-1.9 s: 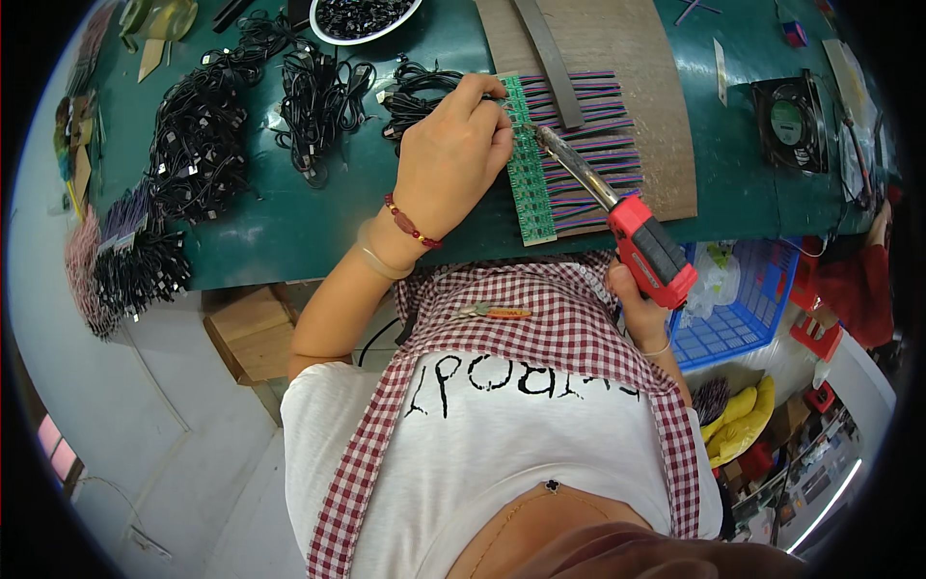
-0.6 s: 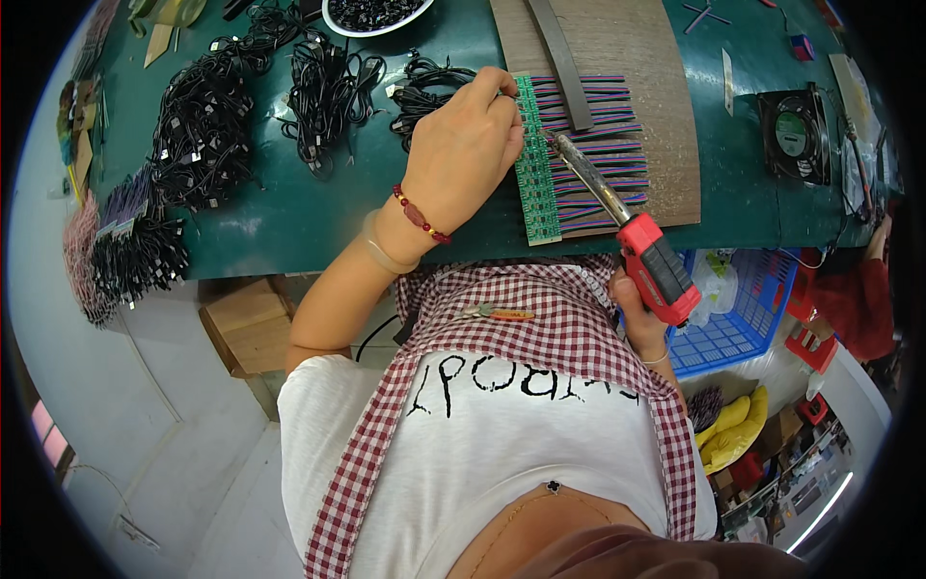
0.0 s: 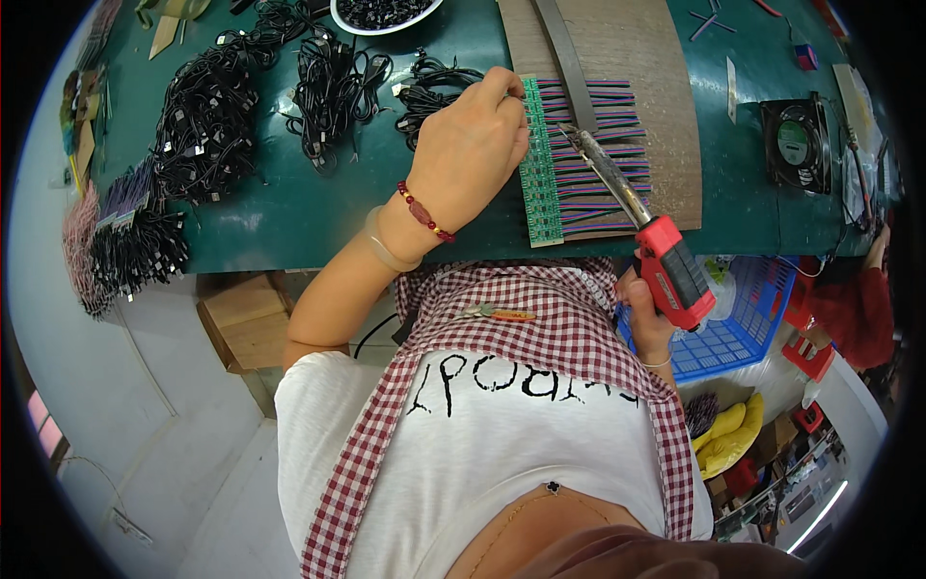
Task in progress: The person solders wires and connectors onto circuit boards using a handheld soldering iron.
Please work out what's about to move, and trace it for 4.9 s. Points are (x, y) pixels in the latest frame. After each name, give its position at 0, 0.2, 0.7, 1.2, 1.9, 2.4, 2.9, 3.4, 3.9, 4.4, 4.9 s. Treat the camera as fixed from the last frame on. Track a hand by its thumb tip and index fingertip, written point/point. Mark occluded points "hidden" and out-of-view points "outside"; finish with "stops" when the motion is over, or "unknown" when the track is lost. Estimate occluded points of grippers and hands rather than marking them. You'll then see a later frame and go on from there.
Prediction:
red soldering gun: (661, 249) (660, 246) (673, 236) (679, 220) (716, 208) (634, 159) (629, 159) (623, 160) (687, 175) (651, 165) (653, 147)
coiled black USB cable: (418, 119) (417, 119) (415, 123) (452, 123) stops
coiled black USB cable: hidden hidden hidden hidden (270, 99) (483, 199) (513, 207) (527, 219) (549, 230) (547, 238) (514, 206)
left hand: (521, 127)/(510, 125) (521, 126)/(511, 124) (511, 131)/(511, 124) (335, 132)/(308, 107) (254, 111)/(246, 108) (479, 202)/(491, 191) (505, 214)/(524, 171) (551, 226)/(554, 198) (549, 226)/(554, 213) (562, 245)/(554, 232) (541, 197)/(537, 207)
right hand: (625, 284)/(625, 277) (624, 279)/(625, 277) (640, 267)/(647, 234) (649, 253)/(647, 243) (684, 239)/(681, 212) (575, 225)/(585, 186) (567, 224)/(577, 189) (575, 230)/(596, 178) (609, 225)/(645, 175) (588, 225)/(596, 211) (585, 202)/(590, 180)

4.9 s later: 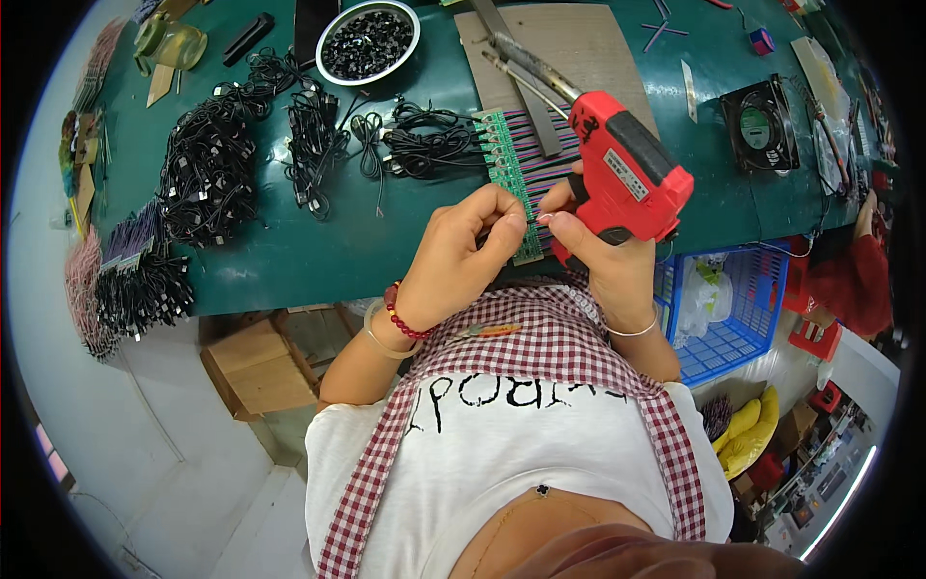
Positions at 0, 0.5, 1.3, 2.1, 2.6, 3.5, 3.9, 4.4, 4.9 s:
red soldering gun: (611, 156) (609, 153) (644, 208) (624, 260) (634, 263) (630, 270) (655, 260) (680, 230) (683, 223)
coiled black USB cable: (492, 229) (505, 242) hidden hidden hidden hidden (463, 183) (436, 199) (419, 197)
left hand: (516, 218)/(514, 228) (528, 238)/(523, 230) (490, 175)/(489, 170) (492, 172)/(491, 165) (493, 170)/(492, 164) (494, 172)/(492, 167) (476, 188)/(468, 167) (439, 216)/(435, 192) (356, 167)/(374, 154)
right hand: (555, 216)/(557, 196) (563, 221)/(570, 176) (614, 249)/(615, 237) (596, 300)/(601, 288) (603, 299)/(607, 287) (599, 306)/(604, 296) (623, 290)/(628, 262) (652, 259)/(648, 228) (657, 251)/(650, 221)

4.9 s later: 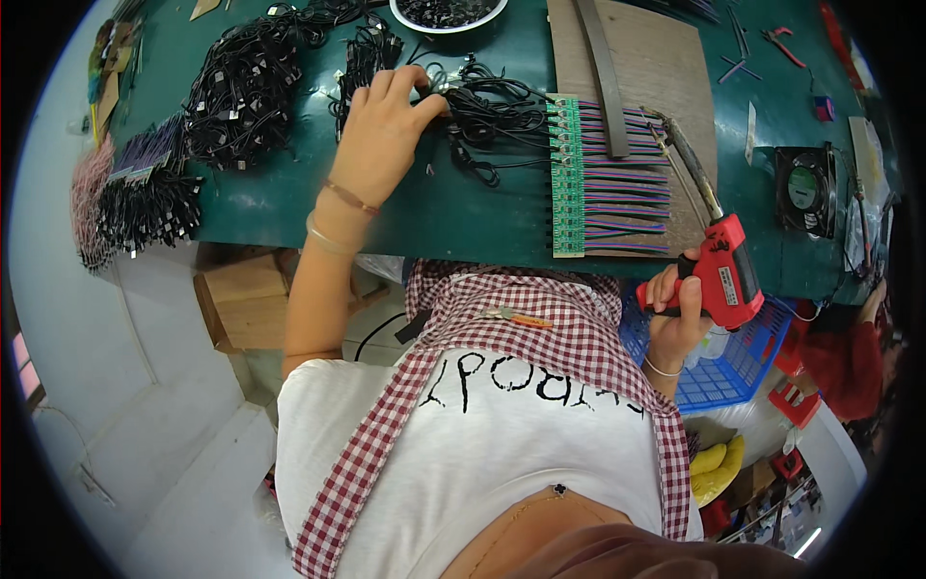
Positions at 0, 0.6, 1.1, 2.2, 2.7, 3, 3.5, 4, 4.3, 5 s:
red soldering gun: (722, 258) (728, 257) (733, 221) (664, 191) (719, 203) (687, 206) (686, 198) (681, 260) (660, 282) (661, 292)
coiled black USB cable: (425, 84) (414, 83) (514, 156) (587, 237) (563, 233) (580, 239) (578, 235) hidden hidden hidden
left hand: (410, 116)/(433, 107) (403, 128)/(410, 121) (532, 155)/(533, 146) (582, 229)/(582, 224) (576, 231)/(572, 223) (581, 233)/(579, 225) (579, 227)/(579, 222) (556, 175)/(553, 170) stops
right hand: (692, 278)/(690, 247) (704, 275)/(693, 242) (663, 242)/(692, 204) (614, 240)/(626, 223) (651, 229)/(679, 197) (616, 244)/(625, 225) (625, 236)/(633, 221) (651, 289)/(661, 262) (627, 311)/(642, 288) (623, 317)/(630, 311)

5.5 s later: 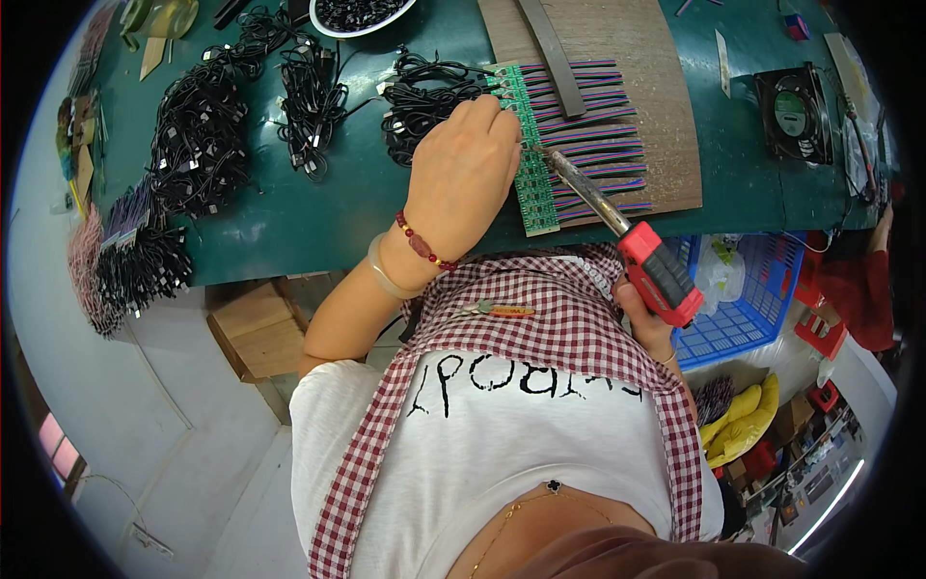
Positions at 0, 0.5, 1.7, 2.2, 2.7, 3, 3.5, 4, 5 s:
red soldering gun: (647, 255) (652, 256) (711, 204) (636, 120) (667, 157) (648, 141) (648, 149) (637, 137) (647, 248)
coiled black USB cable: hidden hidden (373, 159) (486, 213) (530, 224) (526, 214) (531, 222) (520, 219) (412, 148)
left hand: (510, 144)/(509, 138) (510, 143)/(507, 135) (374, 177)/(371, 148) (458, 232)/(470, 209) (557, 223)/(551, 209) (555, 222)/(547, 219) (558, 214)/(561, 219) (539, 209)/(539, 200) (513, 157)/(513, 151)
right hand: (611, 291)/(619, 277) (616, 288)/(624, 277) (664, 237)/(671, 196) (568, 186)/(571, 154) (583, 203)/(592, 179) (590, 198)/(591, 175) (587, 209)/(586, 192) (572, 204)/(576, 189) (618, 285)/(627, 262)

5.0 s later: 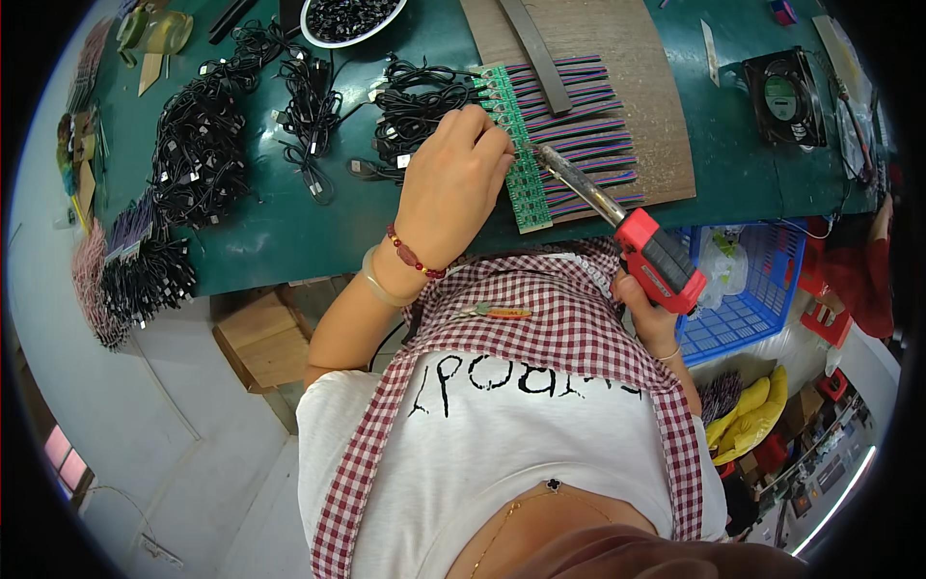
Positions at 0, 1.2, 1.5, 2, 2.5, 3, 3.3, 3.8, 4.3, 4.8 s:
red soldering gun: (644, 242) (645, 252) (648, 255) (646, 259) (651, 259) (651, 258) (656, 255) (693, 232) (699, 199) (629, 154)
coiled black USB cable: (405, 152) (403, 154) (404, 152) (405, 147) (405, 147) (406, 146) (407, 146) (427, 157) stops
coiled black USB cable: (307, 168) (307, 168) (307, 168) (307, 168) (307, 168) (307, 168) (307, 168) (310, 168) (405, 215) (509, 229)
right hand: (616, 280)/(624, 257) (612, 289)/(620, 273) (615, 289)/(620, 277) (611, 295)/(618, 279) (618, 291)/(623, 284) (615, 290)/(621, 281) (622, 287)/(625, 279) (658, 257)/(660, 222) (654, 238)/(657, 192) (563, 219)/(581, 165)

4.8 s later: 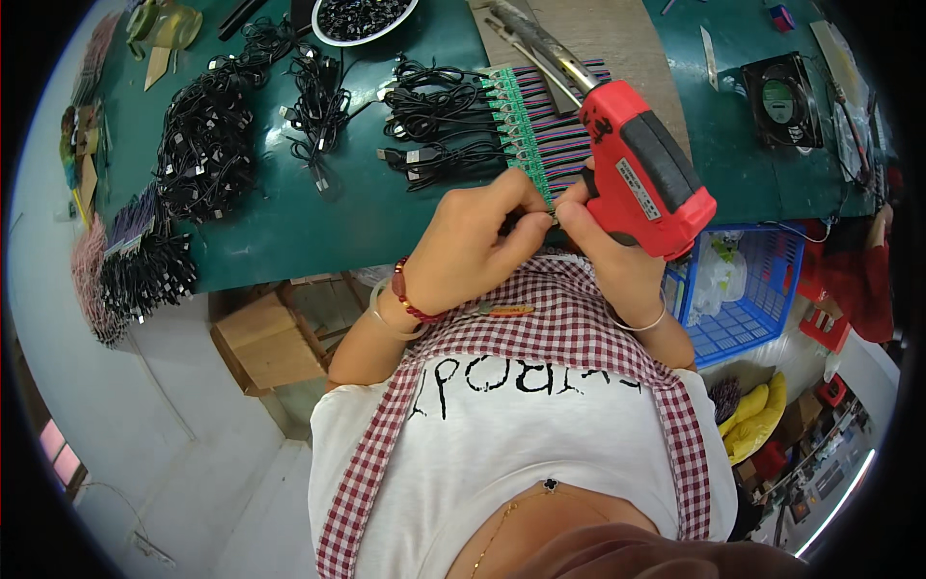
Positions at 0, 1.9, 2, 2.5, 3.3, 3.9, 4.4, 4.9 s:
red soldering gun: (629, 152) (623, 137) (622, 133) (684, 189) (644, 260) (651, 263) (639, 274) (655, 268)
coiled black USB cable: (515, 221) (521, 216) (526, 219) (414, 192) (410, 189) (407, 186) stops
left hand: (536, 227)/(528, 216) (544, 204)/(546, 195) (549, 210)/(544, 201) (517, 176)/(510, 170) (513, 164)/(507, 157) stops
right hand: (566, 216)/(583, 163) (580, 194)/(579, 184) (570, 196)/(572, 181) (649, 225)/(649, 192) (612, 296)/(618, 286) (620, 297)/(624, 287) (609, 301)/(616, 293) (622, 299)/(625, 287)

